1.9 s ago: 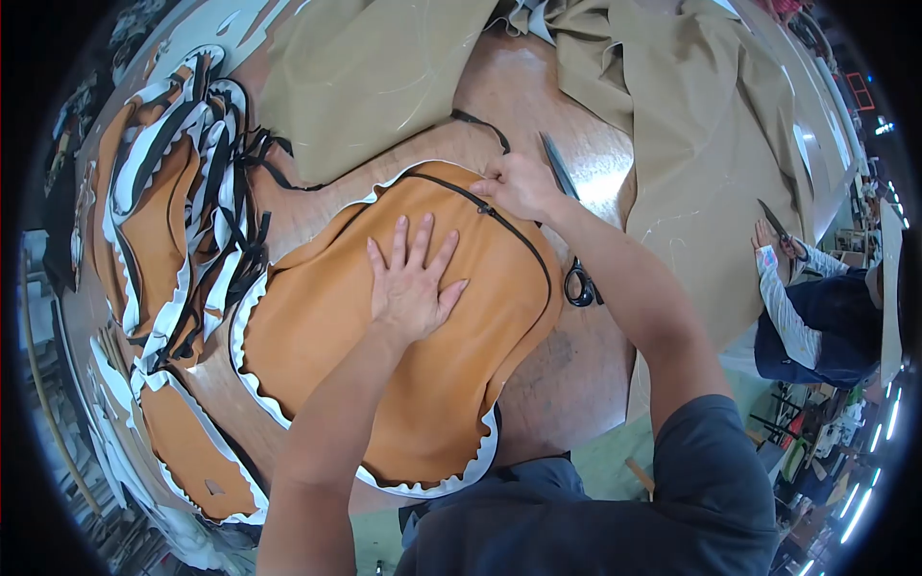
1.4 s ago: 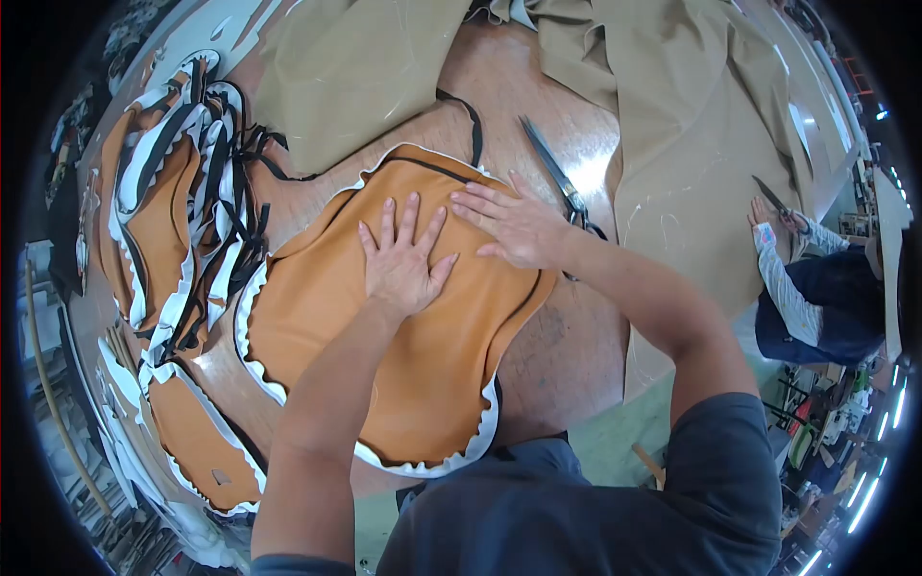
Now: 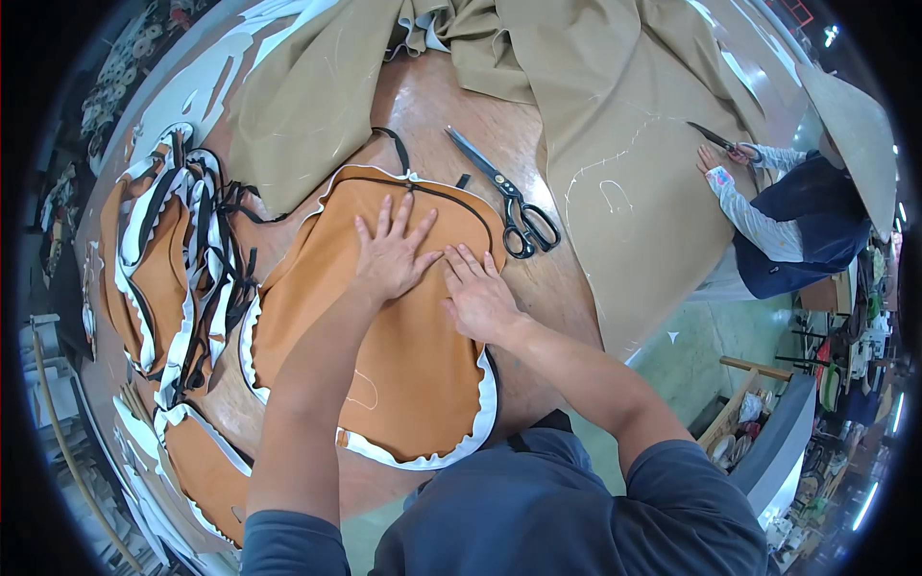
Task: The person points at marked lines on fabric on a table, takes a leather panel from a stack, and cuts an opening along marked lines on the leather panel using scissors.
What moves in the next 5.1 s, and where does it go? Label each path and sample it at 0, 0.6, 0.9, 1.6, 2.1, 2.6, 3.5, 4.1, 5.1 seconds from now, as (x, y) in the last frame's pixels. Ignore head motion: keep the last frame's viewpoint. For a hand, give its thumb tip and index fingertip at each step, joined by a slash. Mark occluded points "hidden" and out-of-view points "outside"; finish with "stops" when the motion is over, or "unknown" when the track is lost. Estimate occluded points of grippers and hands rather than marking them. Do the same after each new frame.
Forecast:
large orange leather panel with white trim: (377, 314) (384, 301) (385, 299) (380, 302) (375, 311) (371, 311) (371, 309) (367, 318) (366, 345)
large black-handled scissors: (507, 190) (507, 190) (507, 190) (507, 190) (507, 190) (507, 190) (507, 190) (507, 190) (543, 252)
left hand: (437, 252)/(432, 210) (453, 259)/(456, 221) (453, 258)/(456, 219) (452, 259)/(435, 219) (445, 256)/(434, 220) (446, 255)/(433, 224) (444, 254)/(428, 220) (438, 263)/(422, 222) (356, 438)/(358, 442)
right hand: (448, 303)/(447, 260) (475, 200)/(480, 195) (475, 198)/(480, 193) (440, 184)/(448, 182) (417, 202)/(420, 195) (419, 196)/(415, 197) (463, 90)/(466, 88) (444, 211)/(432, 194) (539, 313)/(559, 286)

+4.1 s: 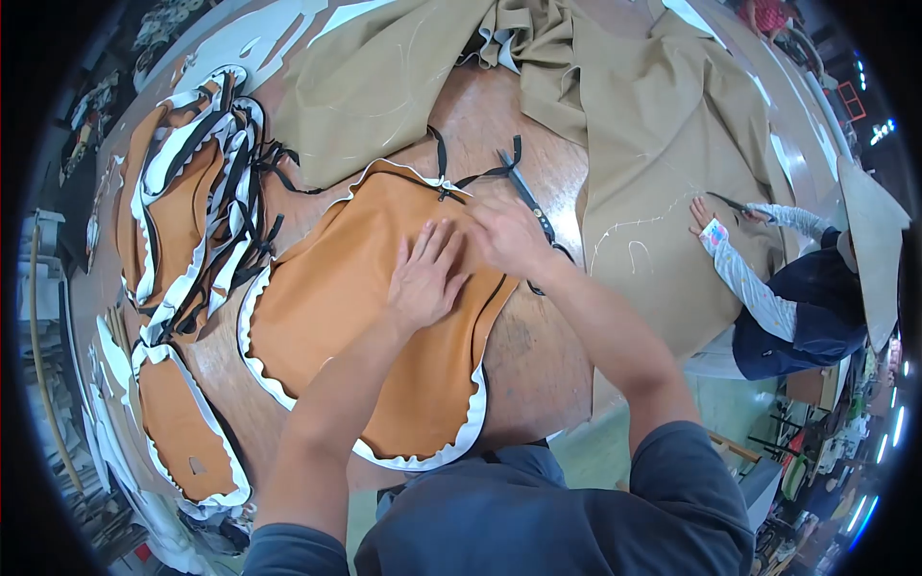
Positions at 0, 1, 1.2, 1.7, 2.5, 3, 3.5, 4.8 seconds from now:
large orange leather panel with white trim: (377, 314) (369, 338) (374, 347) (403, 352) (411, 326) (419, 317) (417, 318) (405, 326)
large black-handled scissors: (543, 223) (549, 325) (553, 335) (564, 381) (549, 436) (532, 253) (537, 260) (529, 284)
left hand: (459, 278)/(454, 235) (335, 424)/(335, 428) (368, 447)/(375, 447) (369, 453)/(351, 430) (442, 409)/(407, 363) (462, 344)/(435, 287) (474, 342)/(452, 282) (432, 310)/(421, 270)
right hand: (479, 231)/(471, 211) (541, 348)/(566, 328) (547, 359)/(570, 341) (570, 370)/(562, 366) (546, 442)/(553, 412) (535, 274)/(545, 250) (521, 289)/(540, 258) (530, 325)/(549, 286)

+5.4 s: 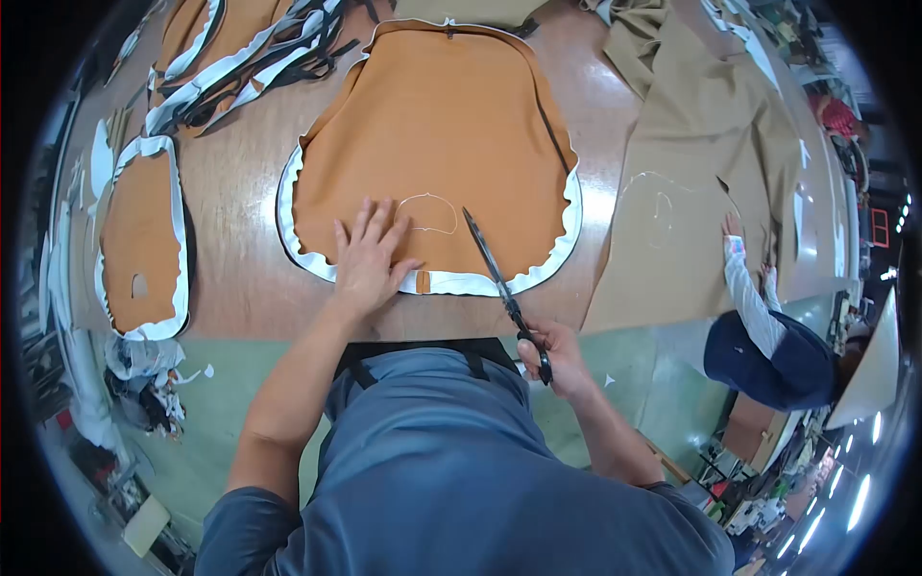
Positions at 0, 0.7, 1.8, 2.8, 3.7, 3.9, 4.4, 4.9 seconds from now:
large black-handled scissors: (509, 300) (478, 301) (496, 295) (502, 294) (516, 283) (512, 296) (498, 307) (495, 297)
left hand: (414, 264)/(401, 217) (351, 275)/(342, 262) (384, 285)/(385, 296) (418, 222)/(419, 215) (429, 217)/(433, 210) stops
right hand: (515, 342)/(510, 322) (474, 343)/(475, 330) (498, 337)/(501, 322) (504, 343)/(508, 319) (510, 355)/(545, 311) (508, 348)/(523, 321) (523, 328)/(510, 344) (518, 311)/(513, 336)

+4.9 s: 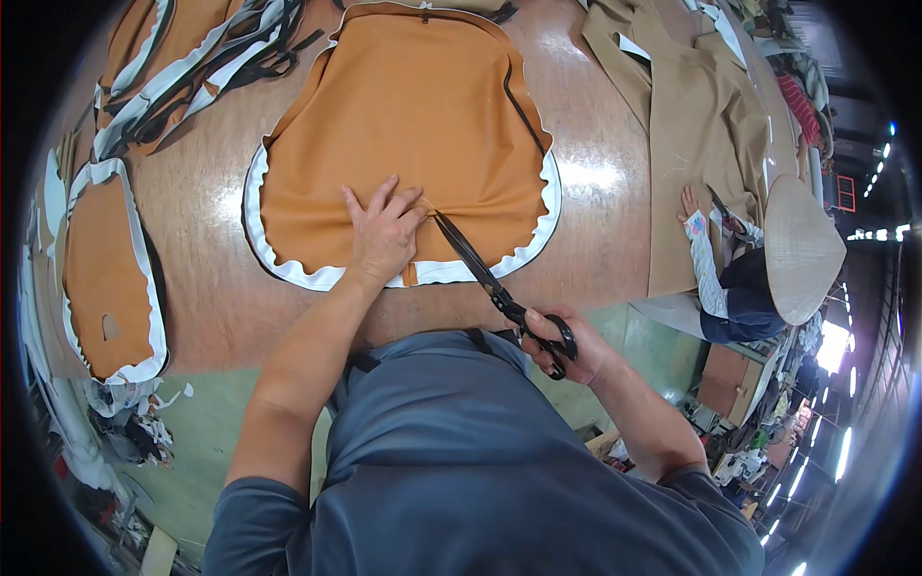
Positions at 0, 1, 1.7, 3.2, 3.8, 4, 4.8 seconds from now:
right hand: (526, 309)/(520, 331) (508, 322)/(496, 335) (509, 326)/(496, 337) (502, 328)/(491, 340) (495, 332)/(488, 346) (490, 333)/(488, 351) (506, 344)/(495, 345)

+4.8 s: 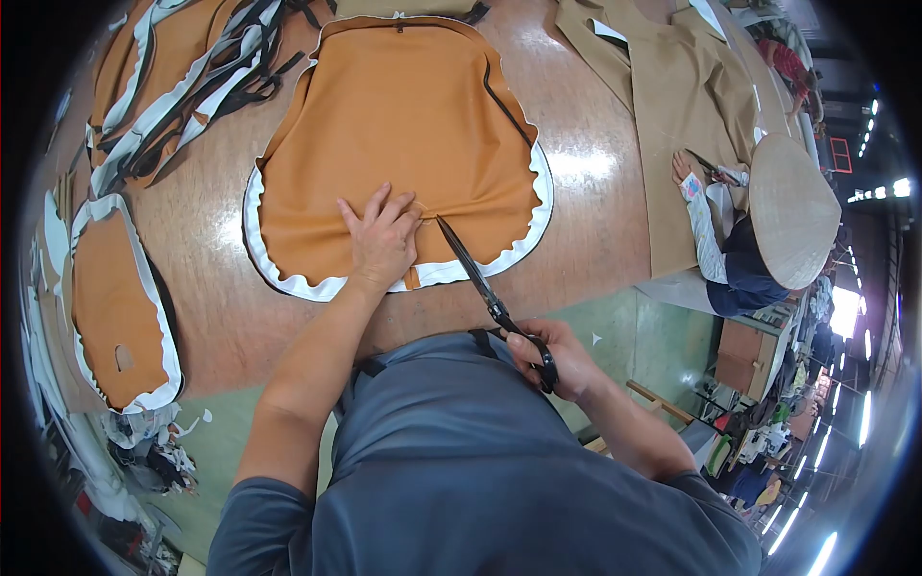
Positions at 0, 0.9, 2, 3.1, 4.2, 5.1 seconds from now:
large black-handled scissors: (494, 305) (494, 302) (474, 294) (479, 294) (497, 277) (509, 251)
left hand: (412, 223)/(417, 212) (416, 225)/(417, 208) (415, 235)/(396, 195) unknown
right hand: (507, 334)/(498, 338) (508, 325)/(499, 339) (489, 330)/(481, 332) (483, 334)/(480, 314) (503, 314)/(505, 300) (525, 287)/(518, 266)

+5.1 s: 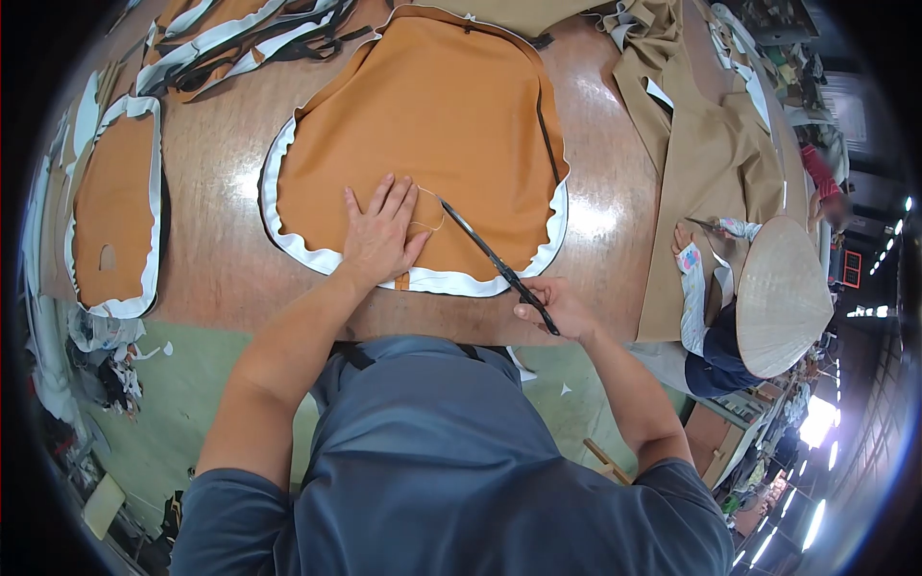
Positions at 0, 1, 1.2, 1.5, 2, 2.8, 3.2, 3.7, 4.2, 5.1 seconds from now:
large black-handled scissors: (506, 272) (510, 253) (514, 248) (519, 240) (512, 231) (511, 226) (512, 215) (509, 200) (513, 190) (504, 187)
left hand: (421, 233)/(410, 186) (421, 235)/(402, 184) (422, 235)/(402, 185) (422, 236)/(399, 186) (422, 242)/(394, 196) (416, 242)/(391, 195) (412, 243)/(389, 195) (413, 246)/(382, 197) stops
right hand: (511, 311)/(510, 291) (524, 294)/(524, 278) (529, 289)/(528, 273) (540, 280)/(537, 265) (535, 266)/(532, 255) (535, 262)/(529, 245) (540, 250)/(536, 234) (544, 231)/(534, 215) (550, 218)/(537, 202) (543, 213)/(528, 197)

